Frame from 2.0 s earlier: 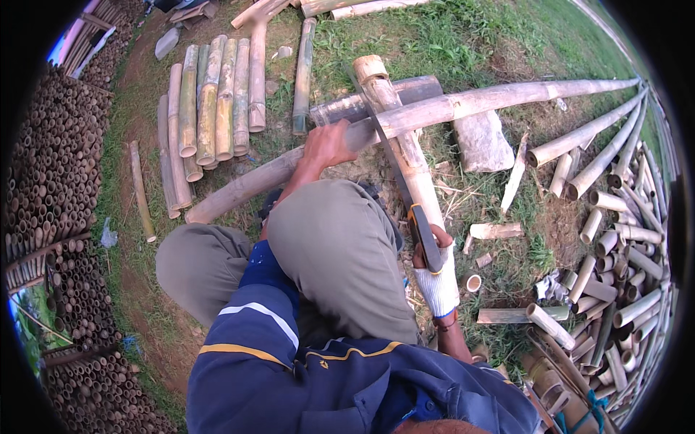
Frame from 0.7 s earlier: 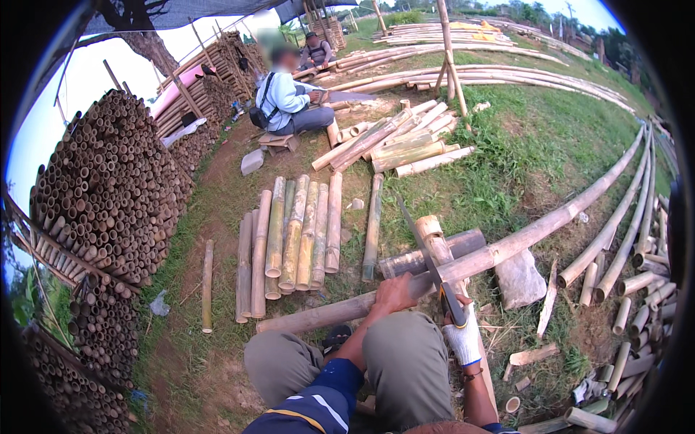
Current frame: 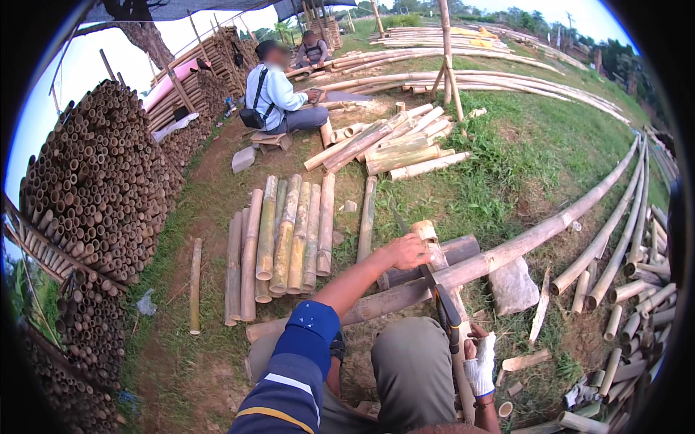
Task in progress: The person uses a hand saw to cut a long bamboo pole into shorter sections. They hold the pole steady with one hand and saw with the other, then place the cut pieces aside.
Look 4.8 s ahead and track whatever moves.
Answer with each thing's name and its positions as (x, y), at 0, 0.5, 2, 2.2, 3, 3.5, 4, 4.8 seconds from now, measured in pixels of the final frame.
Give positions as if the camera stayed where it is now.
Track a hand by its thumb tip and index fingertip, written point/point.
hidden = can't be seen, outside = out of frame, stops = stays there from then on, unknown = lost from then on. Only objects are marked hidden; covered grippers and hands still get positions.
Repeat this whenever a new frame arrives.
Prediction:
right hand: (465, 341)/(476, 328) (492, 390)/(495, 391) stops

